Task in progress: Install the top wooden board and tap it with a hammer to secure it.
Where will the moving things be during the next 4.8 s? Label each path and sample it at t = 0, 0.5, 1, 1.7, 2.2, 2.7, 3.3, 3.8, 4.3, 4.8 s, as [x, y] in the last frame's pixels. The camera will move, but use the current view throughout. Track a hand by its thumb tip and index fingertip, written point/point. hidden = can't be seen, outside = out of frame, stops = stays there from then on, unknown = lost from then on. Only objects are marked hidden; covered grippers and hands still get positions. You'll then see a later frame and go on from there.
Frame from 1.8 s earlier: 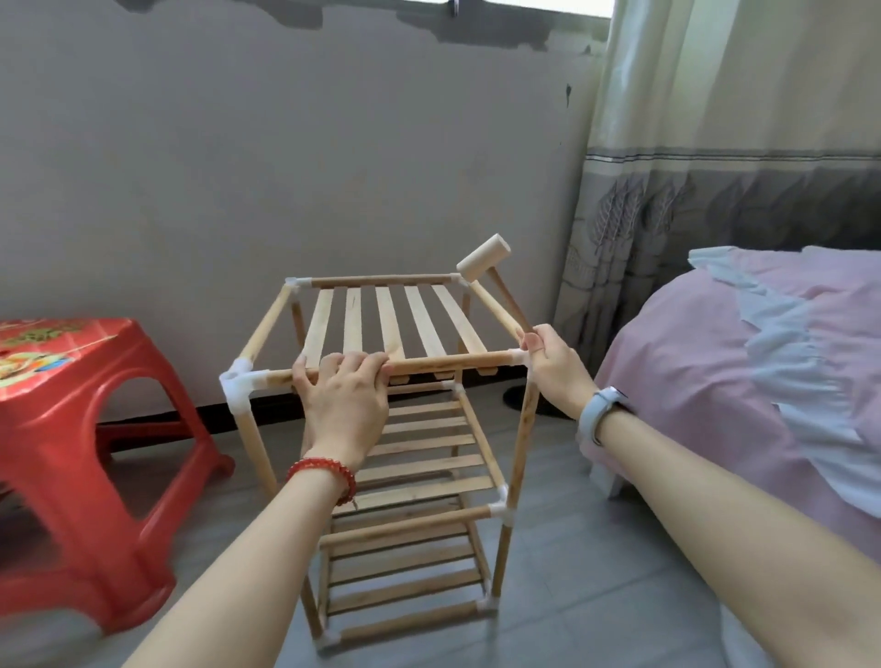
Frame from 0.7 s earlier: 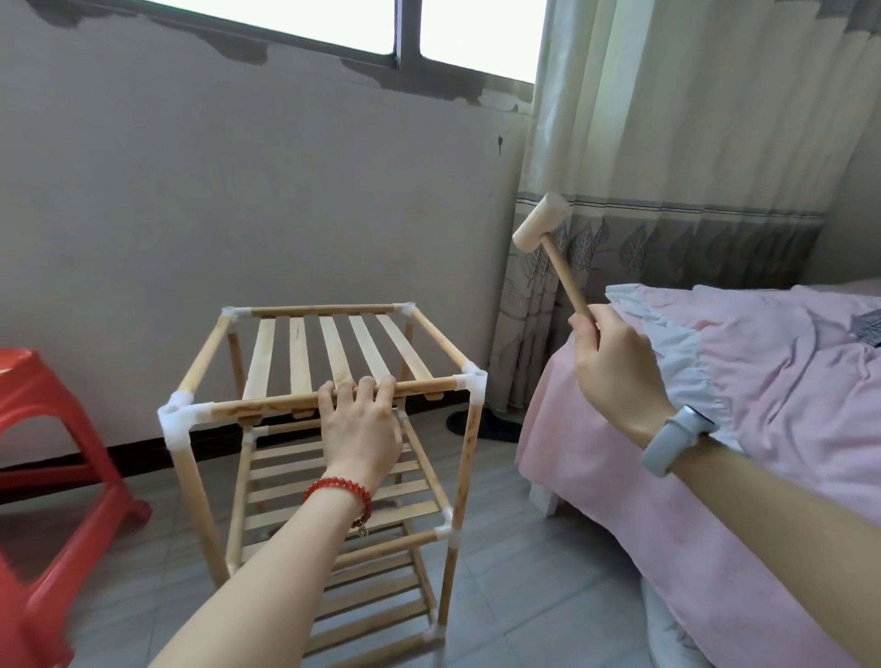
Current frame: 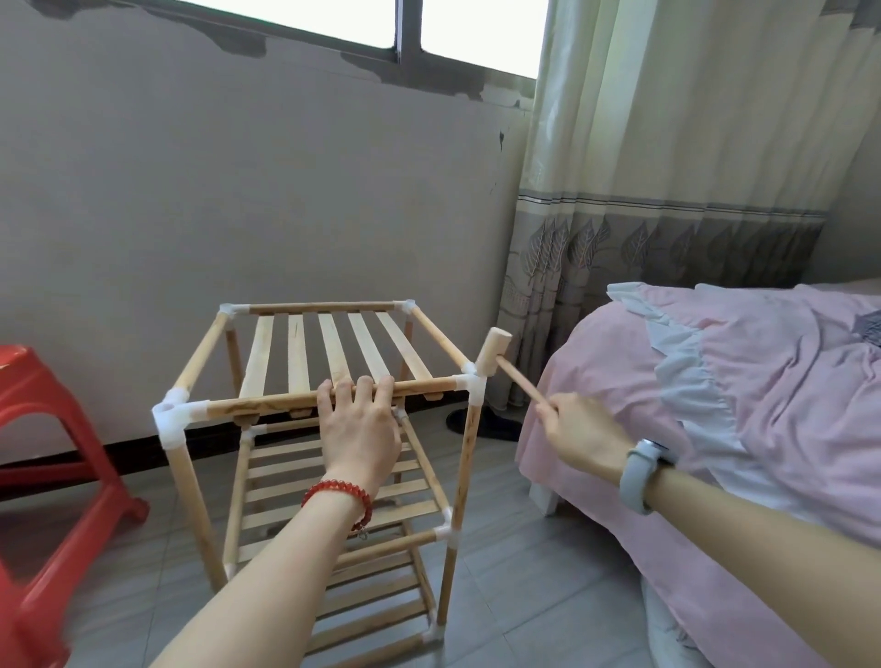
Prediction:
three-tier slatted wooden rack: [339, 472] [336, 468] [339, 473] [336, 476] [332, 467] [335, 482] [330, 473] [342, 478] [289, 487] [276, 496]
small wooden mallet: [516, 375] [567, 278] [521, 317] [509, 383] [543, 289] [616, 175] [527, 328] [415, 361] [175, 388] [187, 229]
left hand: [388, 414]/[383, 380] [383, 419]/[381, 384] [383, 430]/[381, 391] [389, 422]/[385, 381] [394, 409]/[391, 364] [392, 421]/[391, 370] [395, 419]/[392, 365] [283, 412]/[269, 378] [181, 435]/[202, 434] [199, 460]/[216, 446]
right hand: [539, 389]/[543, 412] [568, 342]/[569, 355] [550, 351]/[550, 367] [540, 419]/[546, 437] [573, 336]/[567, 355] [642, 250]/[629, 266] [561, 378]/[561, 387] [451, 381]/[445, 416] [216, 410]/[246, 428] [236, 281]/[257, 313]

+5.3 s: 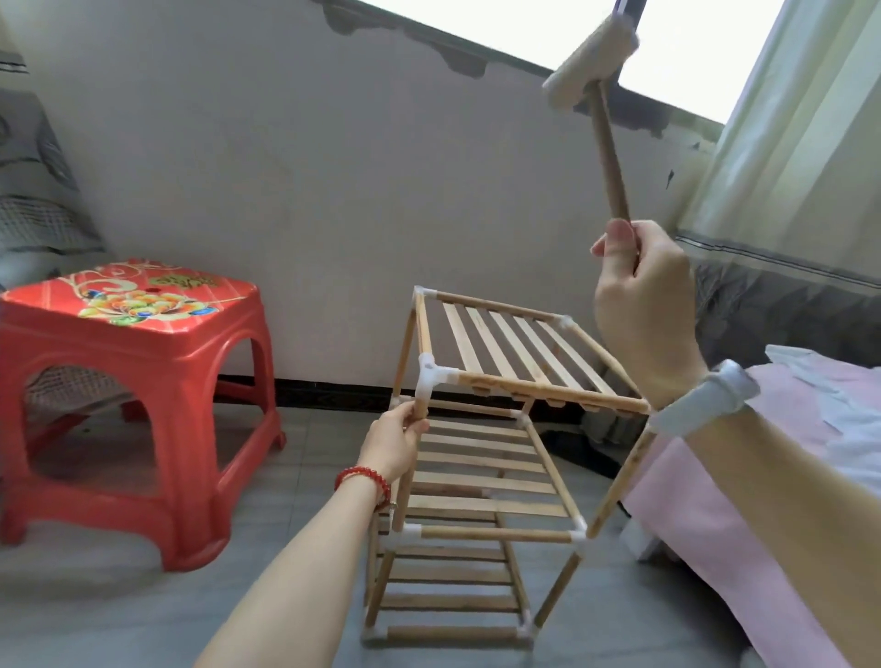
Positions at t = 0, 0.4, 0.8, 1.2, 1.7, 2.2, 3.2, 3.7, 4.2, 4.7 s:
three-tier slatted wooden rack: [476, 457] [478, 454] [480, 457] [485, 459] [488, 457] [484, 458] [519, 469] [595, 524] [600, 479] [601, 511]
small wooden mallet: [603, 131] [593, 181] [510, 294] [469, 377] [562, 237] [538, 235] [591, 355] [710, 376] [663, 364] [611, 380]
left hand: [423, 419]/[427, 406] [423, 419]/[427, 407] [421, 419]/[424, 406] [427, 425]/[428, 411] [426, 426]/[427, 408] [419, 426]/[424, 401] [477, 420]/[481, 426] [602, 440]/[600, 443] [544, 403]/[544, 391] [525, 469]/[516, 406]
right hand: [614, 227]/[593, 253] [563, 284]/[552, 312] [523, 366]/[522, 392] [495, 403]/[505, 431] [591, 286]/[579, 324] [531, 329]/[519, 351] [602, 402]/[577, 418] [706, 416]/[689, 434] [694, 408]/[692, 430] [645, 430]/[641, 459]

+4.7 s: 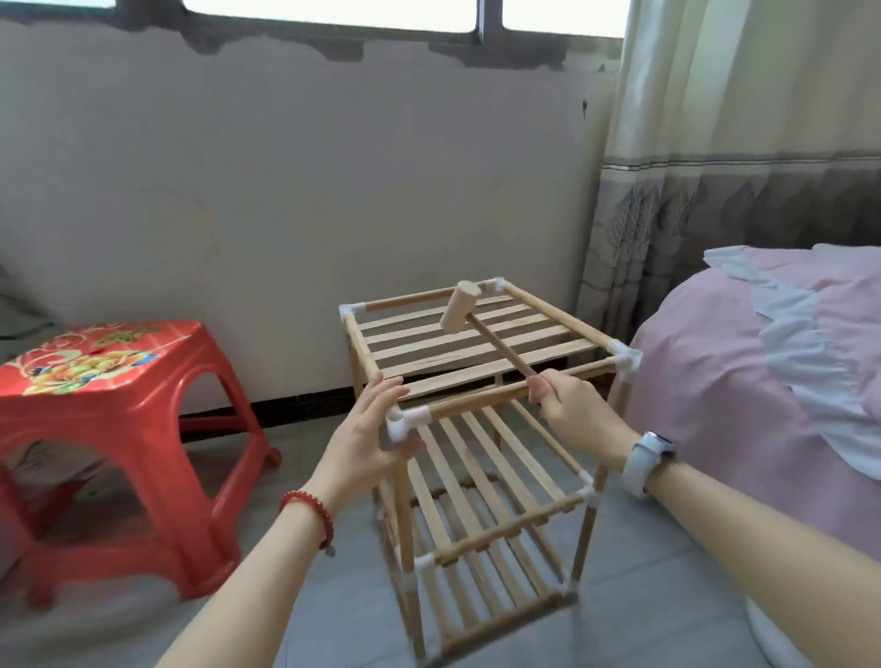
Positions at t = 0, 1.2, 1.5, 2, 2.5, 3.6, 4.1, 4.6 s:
three-tier slatted wooden rack: [475, 461] [430, 540] [432, 533] [433, 529] [425, 526] [484, 465] [531, 462] [508, 469]
small wooden mallet: [489, 335] [494, 164] [488, 171] [505, 205] [428, 430] [551, 310] [697, 315] [605, 328]
left hand: [427, 439]/[412, 382] [337, 468]/[322, 426] [325, 464]/[309, 424] [343, 468]/[330, 424] [378, 478]/[356, 420] [464, 444]/[449, 427] [655, 411]/[625, 389] [438, 440]/[442, 411]
right hand: [529, 374]/[529, 401] [513, 316]/[509, 348] [553, 258]/[546, 310] [496, 358]/[501, 389] [474, 458]/[483, 493] [583, 349]/[568, 384] [726, 360]/[704, 390] [631, 364]/[627, 381]

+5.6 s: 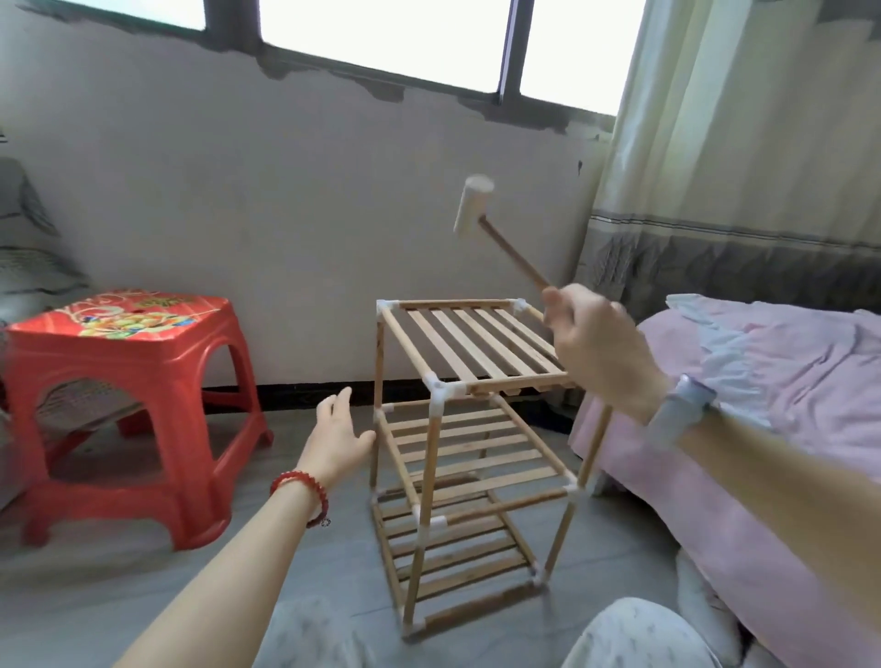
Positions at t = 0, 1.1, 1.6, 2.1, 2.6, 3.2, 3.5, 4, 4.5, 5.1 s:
three-tier slatted wooden rack: [465, 443] [462, 446] [464, 439] [463, 446] [462, 444] [485, 450] [493, 432] [493, 434] [495, 436] [468, 444]
small wooden mallet: [502, 244] [515, 264] [586, 186] [469, 400] [514, 247] [605, 358] [788, 186] [619, 380] [652, 352] [425, 334]
left hand: [375, 430]/[348, 387] [393, 446]/[382, 407] [400, 440]/[387, 401] [399, 449]/[388, 408] [392, 427]/[382, 391] [507, 394]/[512, 360] [561, 392]/[558, 358] [542, 399]/[543, 372] [518, 381]/[514, 376] [368, 413]/[348, 406]
right hand: [551, 285]/[549, 316] [555, 309]/[552, 346] [563, 288]/[551, 328] [504, 430]/[506, 460] [553, 307]/[544, 341] [638, 382]/[625, 409] [757, 273]/[743, 289] [663, 397]/[662, 424] [671, 384]/[661, 411] [457, 361]/[462, 375]

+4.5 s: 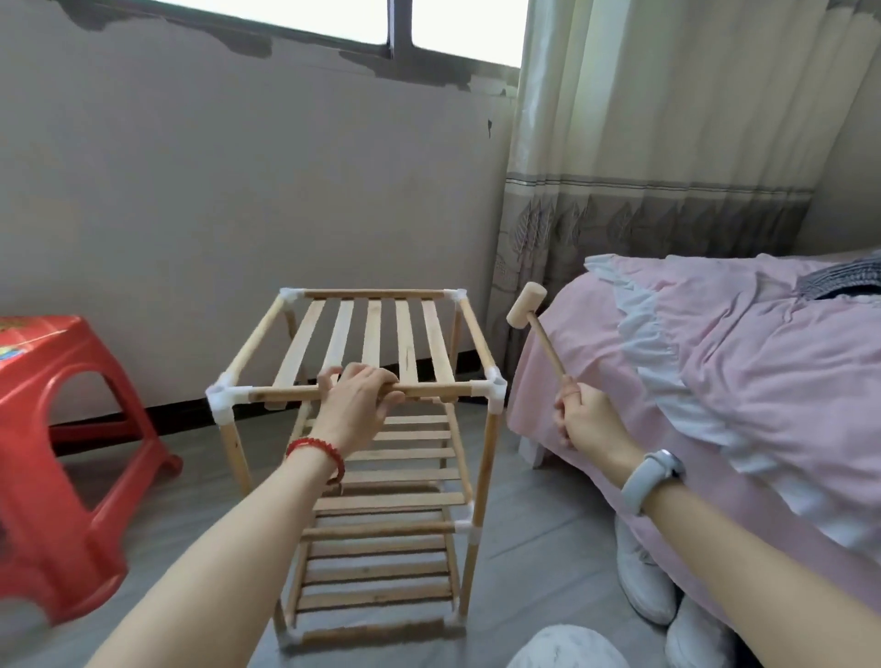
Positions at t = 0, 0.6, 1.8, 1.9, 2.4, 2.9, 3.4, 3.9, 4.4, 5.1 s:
three-tier slatted wooden rack: [383, 455] [351, 469] [335, 505] [346, 494] [349, 497] [346, 501] [352, 511] [354, 508] [330, 498] [332, 483]
small wooden mallet: [542, 339] [279, 347] [527, 441] [549, 377] [648, 340] [520, 529] [537, 540] [573, 479] [502, 476] [499, 434]
left hand: [402, 388]/[401, 380] [230, 448]/[208, 441] [464, 515]/[462, 511] [476, 500]/[475, 492] [438, 530]/[436, 483] [433, 535]/[436, 487] [432, 550]/[439, 496] [450, 518]/[439, 527] [328, 518]/[315, 520] [373, 519]/[365, 523]
right hand: [564, 372]/[555, 405] [321, 376]/[334, 390] [561, 473]/[552, 483] [586, 424]/[576, 434] [630, 422]/[620, 442] [545, 562]/[546, 598] [555, 587]/[557, 625] [585, 533]/[585, 570] [519, 509]/[515, 539] [526, 458]/[528, 485]

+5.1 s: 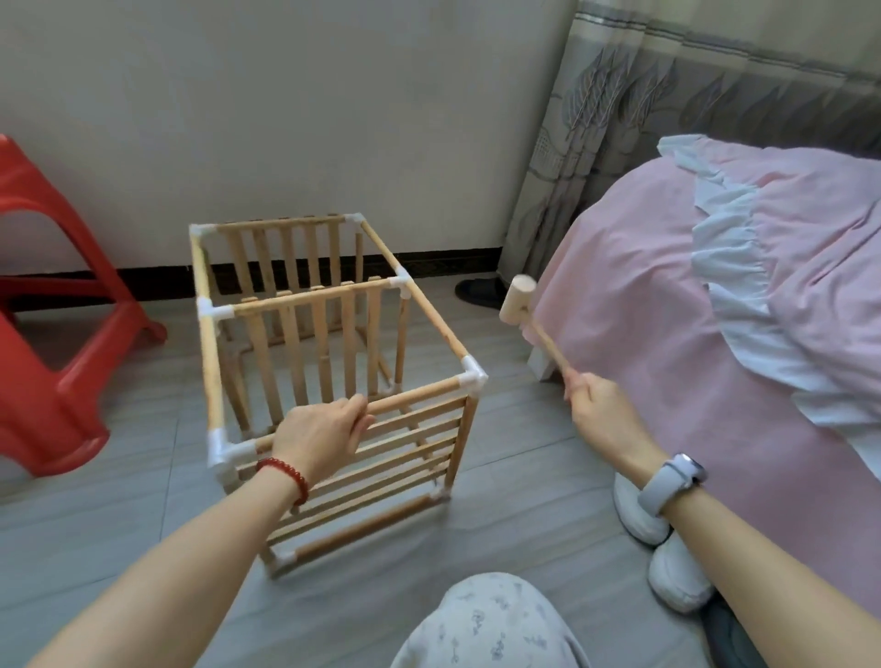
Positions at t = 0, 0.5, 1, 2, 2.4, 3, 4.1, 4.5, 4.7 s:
three-tier slatted wooden rack: [328, 365] [322, 355] [326, 359] [328, 358] [326, 357] [326, 366] [326, 337] stops
small wooden mallet: [540, 335] [553, 298] [624, 270] [568, 313] [605, 306] [482, 401] [434, 229] [496, 193] [462, 210]
left hand: [373, 411]/[363, 413] [367, 392]/[364, 395] [367, 397]/[364, 398] [369, 398]/[366, 401] [369, 396]/[366, 397] [370, 402]/[368, 403] [321, 325]/[304, 287] [320, 324]/[307, 280] [313, 321]/[306, 283]
right hand: [571, 369]/[567, 400] [564, 352]/[559, 389] [592, 351]/[578, 381] [574, 369]/[567, 402] [603, 366]/[593, 399] [505, 435]/[510, 470] [439, 258]/[438, 285] [470, 260]/[475, 267] [476, 249]/[483, 261]

